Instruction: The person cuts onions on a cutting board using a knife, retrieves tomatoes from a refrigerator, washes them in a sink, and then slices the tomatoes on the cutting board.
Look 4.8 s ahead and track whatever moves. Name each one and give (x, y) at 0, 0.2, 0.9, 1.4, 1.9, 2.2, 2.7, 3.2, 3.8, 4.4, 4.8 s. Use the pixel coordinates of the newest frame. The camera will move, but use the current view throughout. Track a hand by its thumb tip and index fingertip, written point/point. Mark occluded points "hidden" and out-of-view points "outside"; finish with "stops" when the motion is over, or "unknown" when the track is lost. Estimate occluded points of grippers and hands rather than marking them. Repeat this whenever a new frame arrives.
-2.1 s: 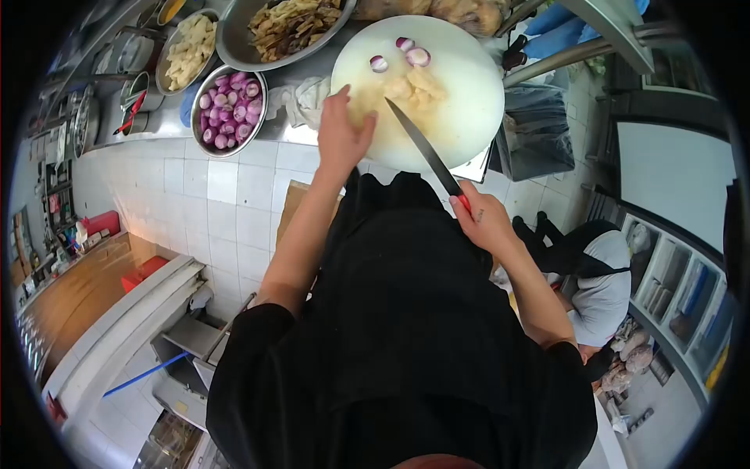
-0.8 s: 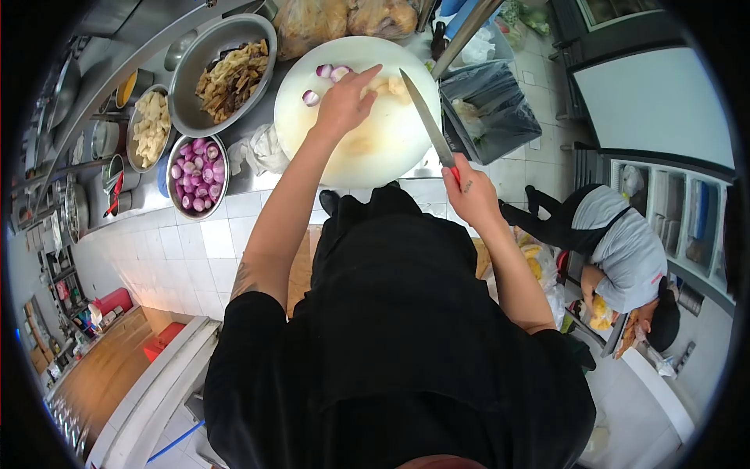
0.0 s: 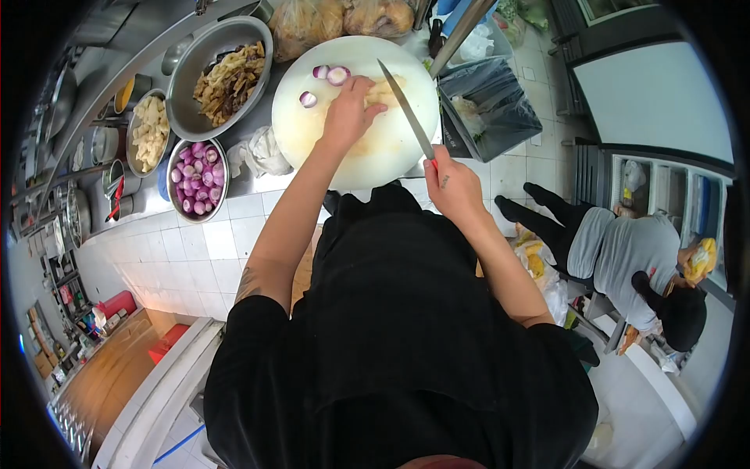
red-handled knife: (411, 117) (407, 118) (408, 127) (357, 157) (353, 155) (436, 119) (429, 104) (413, 86) (411, 91) stops
pile of pale food slices: (384, 94) (388, 92) (367, 103) (372, 101) (372, 101) (379, 95) (383, 98) (372, 114) (356, 126) stops
left hand: (383, 106)/(372, 86) (383, 108)/(372, 90) (337, 122)/(328, 102) (317, 148)/(308, 140) (315, 155)/(308, 147) (376, 153)/(360, 98) (393, 120)/(392, 102) (378, 136)/(379, 120) (332, 153)/(298, 114) (357, 154)/(347, 95) (360, 138)/(347, 92)
right hand: (430, 163)/(436, 157) (428, 159)/(435, 158) (427, 168)/(436, 169) (390, 191)/(397, 185) (382, 186)/(392, 179) (439, 149)/(439, 149) (433, 146)/(439, 117) (413, 136)/(416, 104) (414, 137)/(420, 110) (374, 146)/(362, 95) (364, 134)/(351, 96)

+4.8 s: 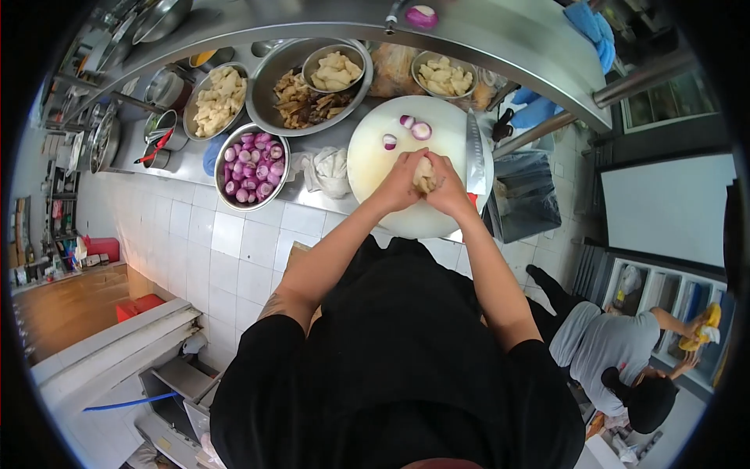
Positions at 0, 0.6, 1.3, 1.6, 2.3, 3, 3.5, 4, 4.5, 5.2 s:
small steel bowl of pale slices: (334, 69) (334, 69) (329, 69) (308, 82) (284, 142) (267, 159) (192, 117) stops
pile of pale food slices: (424, 176) (425, 181) (418, 178) (406, 170) (414, 181) (414, 181) (414, 181) (414, 181) (432, 175) (428, 161)
left hand: (421, 191)/(426, 148) (419, 198)/(426, 152) (316, 78)/(308, 80) (299, 99)/(302, 94) (292, 168)/(291, 156) (263, 187)/(259, 172) (192, 132)/(194, 134) (381, 198)/(392, 160) (424, 193)/(437, 154) (418, 180)/(430, 141)
right hand: (427, 189)/(427, 153) (422, 200)/(424, 157) (423, 216)/(443, 180) (399, 172)/(404, 142) (310, 161)/(286, 141) (480, 211)/(479, 203) (442, 224)/(439, 214) (435, 216)/(458, 184) (422, 189)/(439, 158) (426, 178)/(430, 146)

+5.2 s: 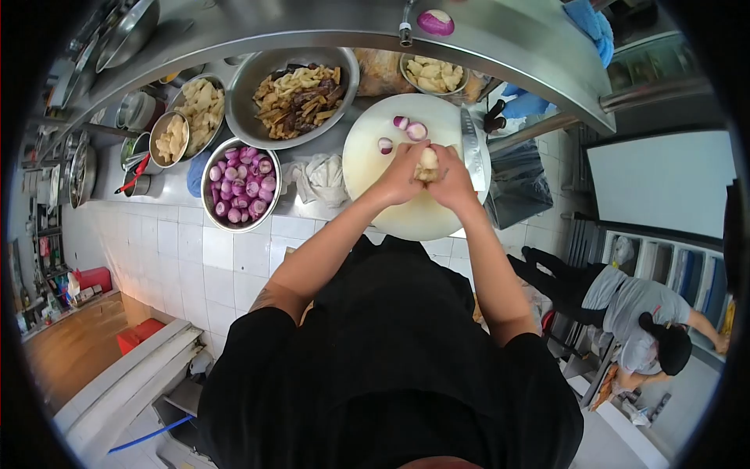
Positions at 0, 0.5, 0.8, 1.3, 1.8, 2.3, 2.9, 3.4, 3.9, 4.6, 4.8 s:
small steel bowl of pale slices: (434, 73) (434, 73) (434, 74) (313, 113) (231, 122) (233, 124) (262, 126) (307, 131) (511, 205) (467, 204) (475, 208)
pile of pale food slices: (428, 163) (428, 177) (419, 176) (419, 176) (419, 176) (419, 176) (419, 176) (419, 176) (417, 181) (470, 207) (467, 198)
left hand: (418, 183)/(428, 142) (410, 203)/(421, 162) (394, 193)/(403, 167) (310, 141)/(341, 94) (212, 106)/(217, 93) (207, 97)/(202, 94) (140, 129)/(143, 129) (183, 122)/(164, 114) (430, 209)/(444, 178) (482, 212)/(492, 199) (461, 192)/(469, 179)
right hand: (427, 180)/(429, 148) (447, 119)/(459, 106) (455, 82)/(459, 79) (344, 120)/(349, 111) (257, 124)/(264, 118) (256, 130)/(263, 125) (294, 132)/(300, 129) (346, 147)/(351, 141) (524, 236)/(531, 236) (478, 223)/(486, 222) (485, 227)/(491, 227)

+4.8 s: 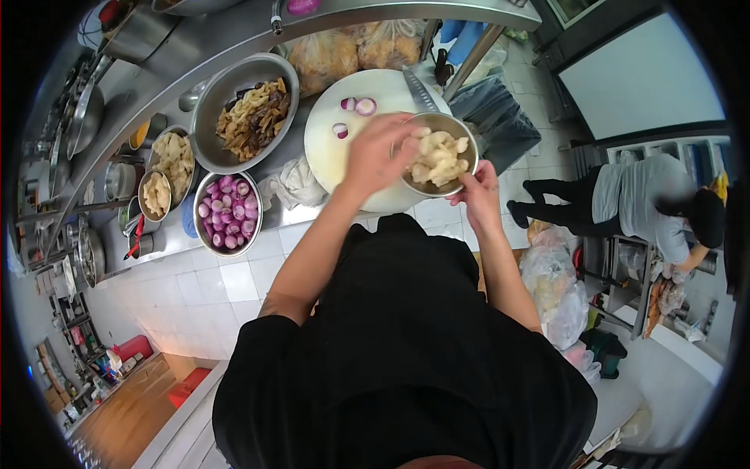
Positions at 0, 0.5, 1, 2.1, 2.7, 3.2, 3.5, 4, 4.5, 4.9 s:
red-handled knife: (420, 93) (420, 93) (420, 93) (420, 93) (420, 93) (420, 93) (420, 93) (434, 117) stops
small steel bowl of pale slices: (437, 155) (476, 161) (377, 151) (108, 262) (99, 188) stops
left hand: (414, 144)/(416, 128) (409, 142)/(415, 123) (321, 159)/(317, 137) (102, 285)/(103, 285) (110, 243)/(114, 239) (231, 316)/(231, 310) (207, 272)/(207, 264) (300, 187)/(305, 168) (243, 161)/(235, 150) (181, 199)/(184, 198)
right hand: (461, 173)/(467, 170) (500, 185)/(504, 183) (403, 163)/(407, 156) (144, 264)/(148, 265) (164, 261)/(168, 261) (264, 298)/(269, 290) (316, 267)/(320, 258) (435, 158)/(439, 144) (434, 158)/(435, 147) (445, 169)/(451, 156)

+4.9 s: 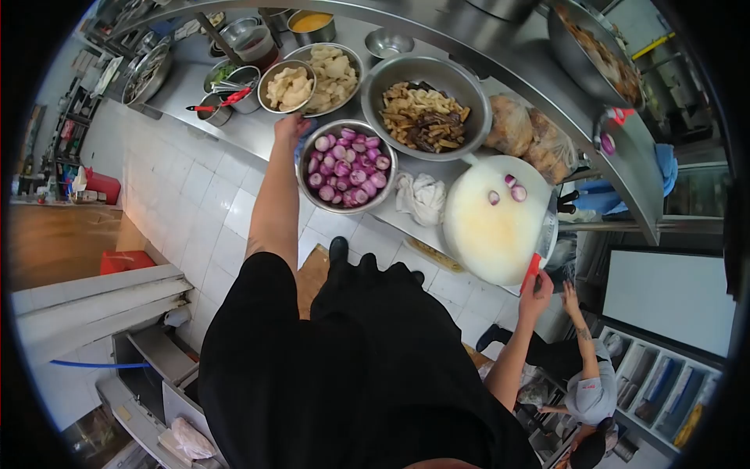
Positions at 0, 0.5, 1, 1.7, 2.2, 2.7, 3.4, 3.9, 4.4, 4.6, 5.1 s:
red-handled knife: (545, 238) (544, 241) (544, 241) (544, 241) (544, 241) (544, 241) (544, 241) (547, 235) (522, 253) (516, 243) (504, 248)
small steel bowl of pale slices: (287, 87) (285, 80) (210, 126) (165, 198) (212, 183) (217, 173) (217, 173) hidden hidden hidden hidden
large steel colander of pale pieces: (321, 79) (321, 80) (257, 109) (177, 179) (225, 173) (230, 157) (230, 157) hidden hidden hidden hidden
peeled purple shallot piece: (493, 197) (493, 197) (493, 197) (493, 197) (493, 197) (493, 197) (493, 197) (493, 197) (494, 224) stops
left hand: (298, 112)/(299, 114) (292, 107)/(291, 103) (220, 159)/(223, 154) (174, 213)/(176, 210) (222, 195)/(224, 194) (230, 191)/(231, 187) (247, 281)/(249, 276) (469, 207)/(473, 200) (489, 232)/(497, 229) (491, 231)/(499, 228) (488, 232)/(494, 233)
right hand: (533, 276)/(540, 270) (472, 305)/(474, 299) (292, 134)/(289, 130) (184, 132)/(183, 123) (177, 172)/(173, 147) (176, 180)/(170, 158) (483, 258)/(489, 254) (533, 262)/(544, 256) (520, 290)/(525, 281) (521, 279)/(525, 276) (509, 285)/(514, 282)

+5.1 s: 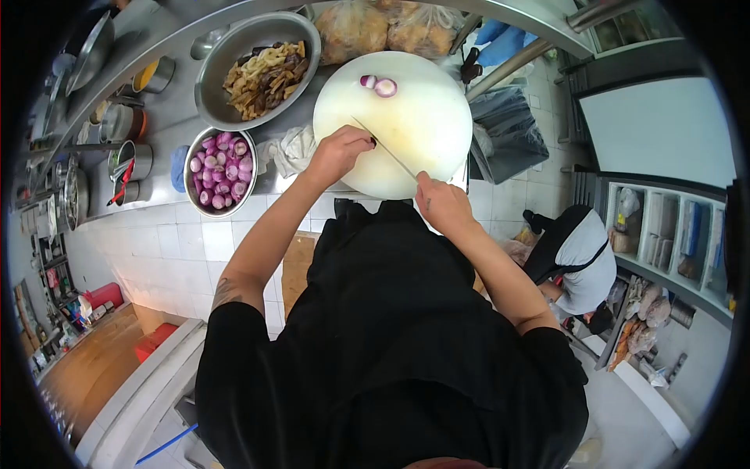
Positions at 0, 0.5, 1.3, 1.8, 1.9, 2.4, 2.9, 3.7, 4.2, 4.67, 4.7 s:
red-handled knife: (393, 156) (382, 149) (380, 150) (378, 147) (380, 152) (377, 147) (379, 157) (393, 155) (379, 148) stops
peeled purple shallot piece: (370, 142) (367, 141) (367, 141) (365, 138) (365, 139) (363, 139) (362, 140) (381, 121) stops
peeled purple shallot piece: (368, 81) (368, 81) (368, 81) (368, 81) (368, 81) (368, 81) (368, 81) (355, 94) (359, 153) (368, 143) (368, 143)
left hand: (363, 149)/(370, 147) (365, 149)/(366, 148) (362, 152)/(367, 149) (362, 152)/(366, 148) (362, 151)/(366, 147) (360, 151)/(365, 147) (360, 151)/(366, 147) (361, 109)/(361, 100) (359, 159)/(356, 147) (359, 154)/(368, 149) (360, 154)/(368, 149)

